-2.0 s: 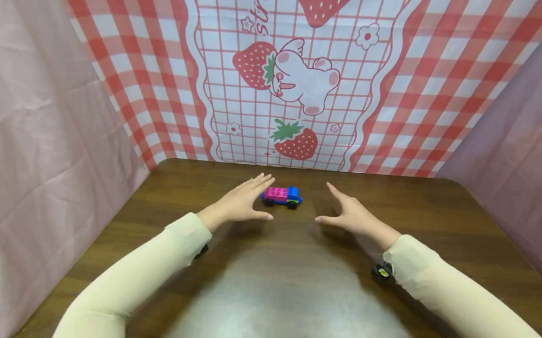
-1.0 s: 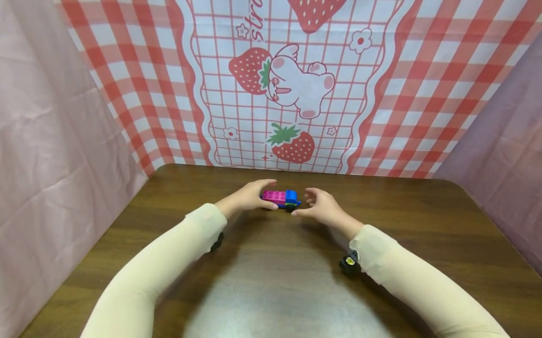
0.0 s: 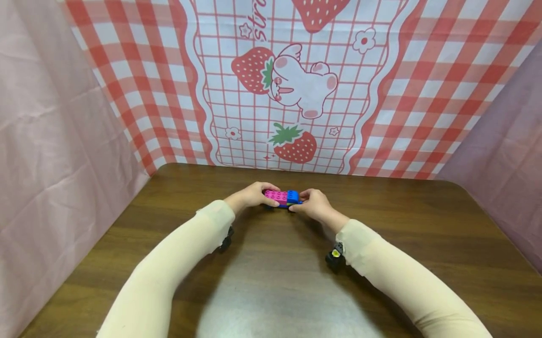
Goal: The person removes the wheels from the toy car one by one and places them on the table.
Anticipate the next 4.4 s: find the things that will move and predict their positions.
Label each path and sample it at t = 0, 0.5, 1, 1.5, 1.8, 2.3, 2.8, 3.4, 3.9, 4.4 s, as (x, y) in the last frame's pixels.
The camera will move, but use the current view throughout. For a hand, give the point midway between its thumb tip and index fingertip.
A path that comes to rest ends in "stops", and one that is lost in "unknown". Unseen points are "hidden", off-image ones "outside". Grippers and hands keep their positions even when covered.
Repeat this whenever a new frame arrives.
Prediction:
pink and blue toy car: (282, 198) (283, 198) (283, 196) (283, 187) (288, 178) (294, 176) (297, 178) (296, 182) (294, 184) (290, 183)
black toy wheel: hidden hidden hidden (269, 199) (275, 195) (282, 193) (286, 196) (286, 201) (285, 202) (280, 200)
left hand: (285, 197) (287, 200) (288, 197) (289, 191) (294, 184) (301, 179) (304, 180) (302, 186) (300, 189) (295, 187)
right hand: (299, 201) (300, 202) (300, 198) (302, 187) (306, 176) (317, 175) (311, 184) (309, 189) (308, 191) (306, 192)

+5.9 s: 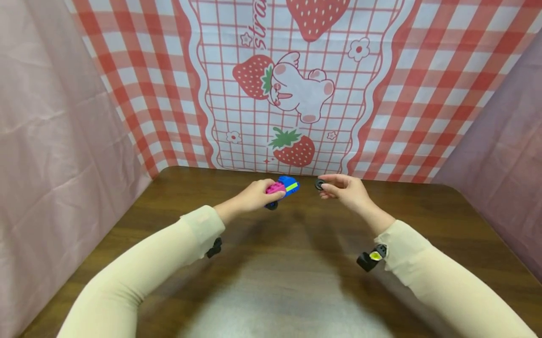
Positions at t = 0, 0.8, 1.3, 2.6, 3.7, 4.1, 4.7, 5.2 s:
pink and blue toy car: (281, 188) (281, 192) (281, 194) (285, 200) (289, 200) (289, 198) (290, 195) (290, 193)
black toy wheel: (320, 185) (338, 192) (345, 200) (348, 203) stops
black toy wheel: (272, 205) (271, 209) (271, 211) (274, 216) (279, 217) (282, 214) (286, 212) (289, 208)
left hand: (287, 192) (286, 194) (287, 196) (291, 203) (293, 203) (293, 202) (296, 199) (296, 197)
right hand: (326, 181) (344, 188) (351, 198) (355, 201) (355, 201) (357, 197) (341, 195) (314, 201)

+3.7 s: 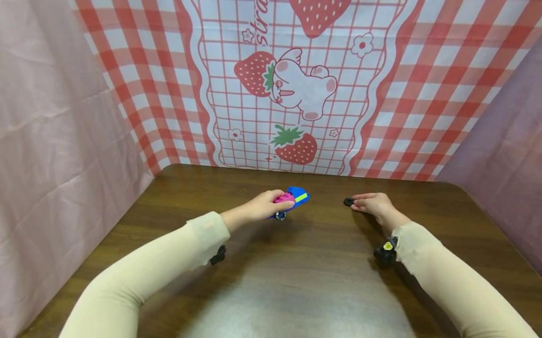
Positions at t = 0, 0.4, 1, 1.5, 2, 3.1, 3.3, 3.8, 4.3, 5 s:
black toy wheel: (280, 215) (284, 212) (288, 210) (290, 206) (290, 206) (288, 207) (288, 206) (289, 207) (287, 210) (301, 198)
left hand: (295, 201) (294, 200) (297, 198) (298, 195) (297, 192) (296, 192) (297, 191) (297, 192) (295, 195) (295, 189)
right hand: (358, 199) (359, 195) (343, 193) (316, 200) (298, 204) (293, 206) (292, 207) (291, 212) (290, 214) (305, 194)

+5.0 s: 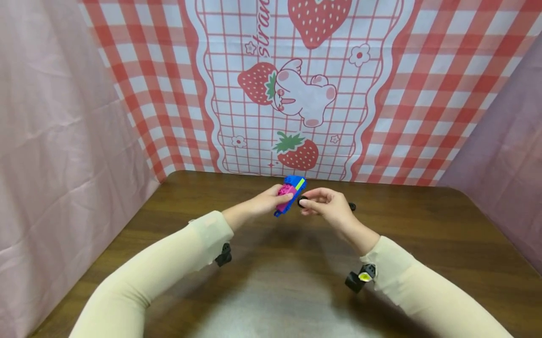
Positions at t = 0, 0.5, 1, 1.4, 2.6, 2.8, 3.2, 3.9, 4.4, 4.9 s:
black toy wheel: (302, 202) (313, 195) (319, 194) (329, 192) (360, 201) (360, 204) stops
right hand: (307, 198) (320, 192) (326, 191) (334, 188) (364, 198) (366, 201) (364, 203) (365, 204) (366, 202) (361, 194)

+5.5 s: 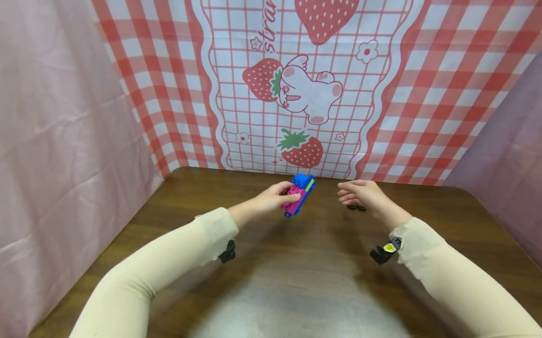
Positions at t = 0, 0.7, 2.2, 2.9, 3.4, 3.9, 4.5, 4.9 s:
pink and blue toy car: (298, 195) (303, 195) (305, 204) (304, 207) (301, 202) (302, 202) (302, 206) (299, 209)
black toy wheel: hidden hidden (293, 215) (295, 219) (294, 216) (308, 215) (315, 207) (313, 206)
left hand: (304, 193) (310, 193) (311, 191) (315, 191) (308, 187) (307, 192) (312, 197) (309, 202)
right hand: (343, 184) (315, 191) (317, 197) (315, 200) (312, 208) (318, 202) (321, 195) (321, 197)

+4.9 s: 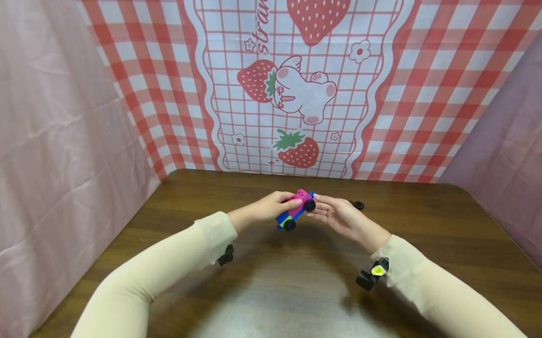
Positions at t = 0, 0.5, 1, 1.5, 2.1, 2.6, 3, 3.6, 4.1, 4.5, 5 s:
black toy wheel: (309, 206) (307, 205) (307, 203) (309, 203) (308, 204) (308, 205) (309, 202) (307, 198) (312, 193) (323, 189) (335, 188)
right hand: (317, 196) (316, 199) (316, 199) (312, 205) (311, 210) (311, 213) (315, 201) (315, 194) (321, 190) (329, 186) (342, 185)

